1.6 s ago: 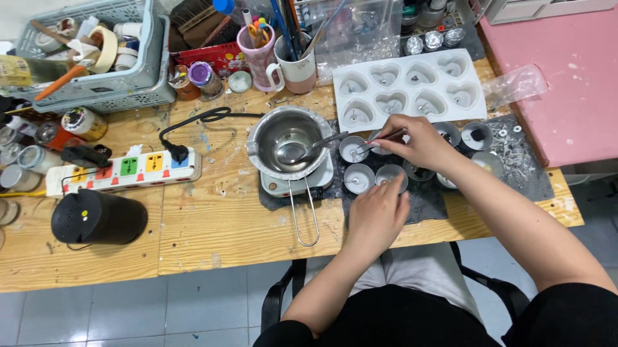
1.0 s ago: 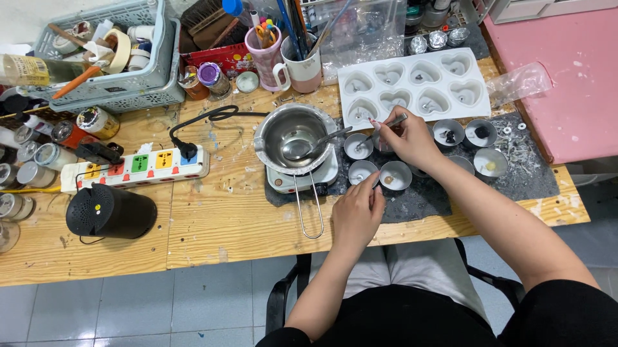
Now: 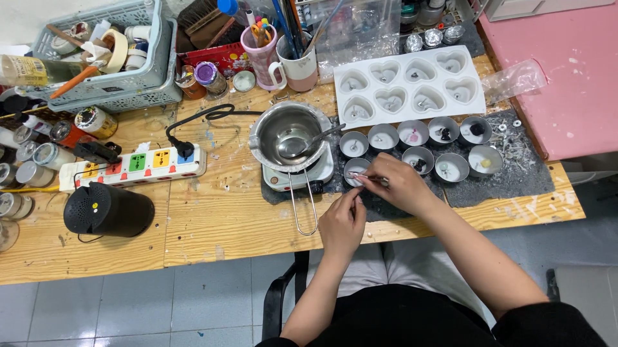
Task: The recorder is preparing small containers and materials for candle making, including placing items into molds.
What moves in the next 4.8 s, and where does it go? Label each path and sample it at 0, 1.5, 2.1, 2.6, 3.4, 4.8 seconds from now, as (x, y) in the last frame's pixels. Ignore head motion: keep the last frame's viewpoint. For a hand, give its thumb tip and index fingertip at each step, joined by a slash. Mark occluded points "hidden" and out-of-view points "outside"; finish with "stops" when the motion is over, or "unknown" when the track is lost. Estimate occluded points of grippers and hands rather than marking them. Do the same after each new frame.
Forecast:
metal tweezers: (375, 179) (422, 174) (491, 165) (514, 176) (492, 168) (518, 135)
left hand: (359, 199)/(361, 188) (372, 195)/(356, 172) (402, 194)/(398, 173) (441, 198)/(442, 178) (454, 192)/(443, 166) (471, 161)/(463, 135)
right hand: (361, 181)/(369, 176) (418, 174)/(430, 165) (477, 161)/(491, 156) (511, 174)/(532, 162) (485, 166)/(496, 164) (513, 131)/(526, 131)

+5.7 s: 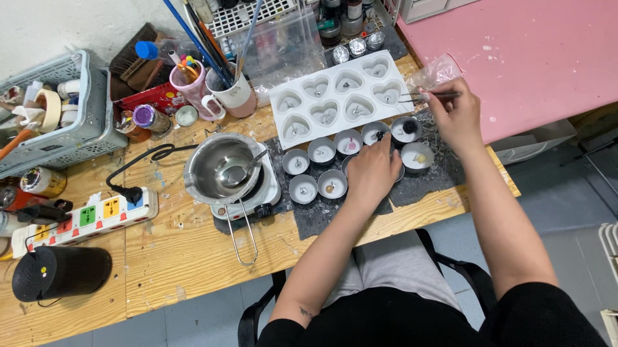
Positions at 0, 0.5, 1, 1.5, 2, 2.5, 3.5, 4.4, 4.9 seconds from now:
metal tweezers: (429, 96) (414, 83) (409, 57) (392, 60) (380, 64) (362, 67) (363, 63) (366, 65) (497, 108)
small metal wick tab: (346, 84) (346, 84) (346, 84) (346, 84) (346, 84) (346, 84) (340, 82) (338, 82) (449, 105)
right hand: (431, 93)/(442, 91) (413, 81)/(420, 79) (406, 53)/(418, 55) (389, 53)/(402, 55) (383, 58)/(392, 56) (360, 65)/(368, 62) (364, 60)/(371, 56) (364, 58)/(375, 57) (501, 105)/(512, 112)

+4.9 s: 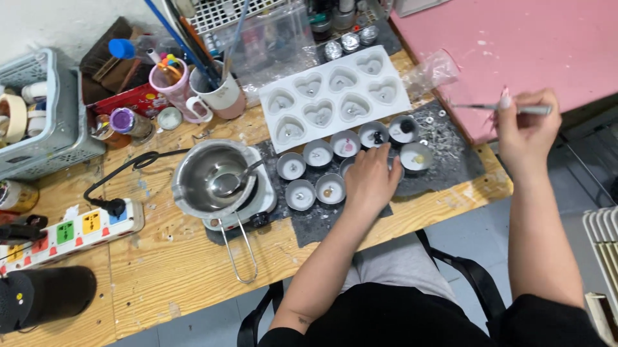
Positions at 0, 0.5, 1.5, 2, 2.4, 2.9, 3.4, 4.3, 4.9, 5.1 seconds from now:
metal tweezers: (502, 108) (496, 157) (477, 161) (480, 162) (510, 184) (481, 214) (474, 197) (461, 192) (468, 200) (466, 200)
small metal wick tab: (454, 106) hidden hidden hidden (457, 156) (428, 190) (418, 179) (407, 174) stops
left hand: (399, 160)/(387, 147) (416, 146)/(419, 128) (428, 132)/(428, 128) (452, 109)/(439, 103) (448, 141)/(455, 154) (418, 167)/(429, 179) (413, 190)/(426, 192) (402, 184)/(405, 174) stops
right hand: (506, 105)/(517, 113) (495, 153)/(504, 156) (473, 157)/(477, 158) (476, 158)/(480, 158) (522, 188)/(527, 184) (477, 210)/(497, 209) (485, 193)/(499, 194) (470, 189)/(484, 194) (469, 197)/(487, 199) (464, 197)/(479, 198)

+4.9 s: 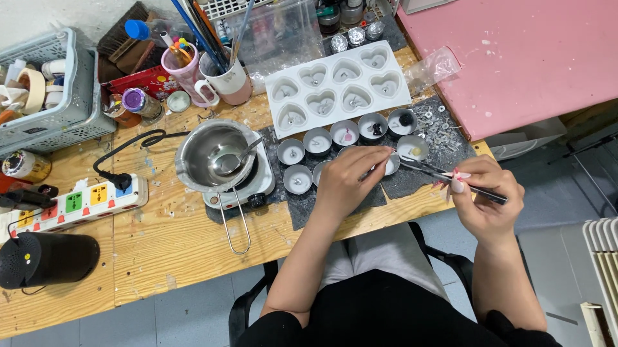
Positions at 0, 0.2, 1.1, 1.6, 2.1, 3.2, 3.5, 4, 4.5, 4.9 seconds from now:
metal tweezers: (452, 180) (450, 180) (446, 177) (445, 166) (374, 54) (352, 55) (347, 54) (347, 54) (355, 46) (414, 61)
small metal wick tab: (395, 155) (396, 157) (394, 166) (394, 157) (351, 80) stops
left hand: (385, 163)/(389, 154) (386, 164)/(389, 155) (388, 170)/(395, 159) (378, 162)/(381, 145) (352, 154)/(347, 141) (356, 160)/(348, 142) (357, 159)/(349, 141) (358, 159)/(349, 140) (357, 160)/(349, 142) (355, 154)/(349, 133)
right hand: (453, 178)/(469, 179) (448, 177)/(462, 177) (445, 175)/(458, 175) (444, 163)/(455, 163) (372, 44)/(382, 43) (348, 50)/(356, 45) (341, 53)/(349, 50) (342, 55)/(350, 51) (351, 43)/(361, 39) (414, 63)/(420, 59)

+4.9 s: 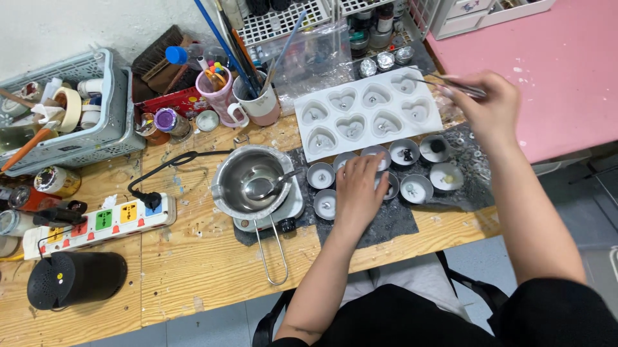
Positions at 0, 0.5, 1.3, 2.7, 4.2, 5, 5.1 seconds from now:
metal tweezers: (449, 86) (506, 163) (493, 175) stops
tealight cup with orange dye: (362, 207) (362, 207) (362, 207) (362, 207) (462, 226) (402, 224) (401, 224)
tealight cup with black dye: (390, 186) (390, 186) (390, 186) (390, 186) (389, 190) (363, 211) (362, 213)
left hand: (387, 177)/(381, 155) (390, 193)/(387, 177) (414, 250)/(415, 229) (368, 246)/(361, 231) (400, 203)/(373, 189) (374, 222)/(340, 198) (378, 224)/(342, 197)
right hand: (450, 89)/(456, 85) (508, 168)/(515, 160) (444, 211)/(472, 182) (364, 233)/(371, 197) (439, 227)/(457, 193) (391, 222)/(389, 185) (392, 224)/(391, 185)

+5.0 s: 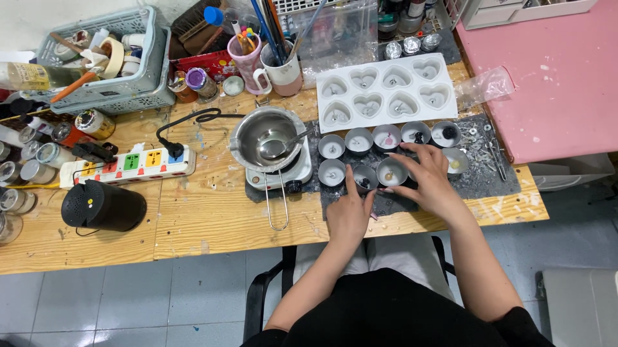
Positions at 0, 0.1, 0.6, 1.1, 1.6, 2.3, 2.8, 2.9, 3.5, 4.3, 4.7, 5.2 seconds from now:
tealight cup with orange dye: (391, 173) (390, 172) (388, 170) (388, 170) (388, 170) (388, 170) (388, 170) (388, 170) (388, 170) (388, 170) (403, 165) (378, 154)
tealight cup with black dye: (364, 179) (363, 180) (362, 177) (362, 177) (363, 164) (359, 140) stops
tealight cup with wick only: (358, 142) (358, 142) (358, 142) (361, 139) (421, 146) (401, 185) (360, 175) (360, 169) (362, 167) hidden hidden hidden
left hand: (374, 192)/(344, 166) (377, 193)/(346, 165) (373, 192)/(356, 166) (370, 199)/(344, 170) (375, 178)/(349, 151) (367, 150)/(345, 133) (343, 192)/(337, 179) (342, 198)/(337, 184) (336, 191)/(335, 181) (399, 181)/(379, 153) (400, 179)/(378, 154) (381, 169)/(354, 145)
right hand: (389, 192)/(392, 156) (390, 193)/(393, 156) (372, 163)/(375, 141) (368, 157)/(371, 151) (426, 172)/(432, 163) (409, 207)/(410, 199) (370, 195)/(367, 189) (367, 188)/(368, 183) (370, 187)/(372, 176) (416, 187)/(437, 151) (414, 192)/(434, 155) (409, 155)/(426, 122)

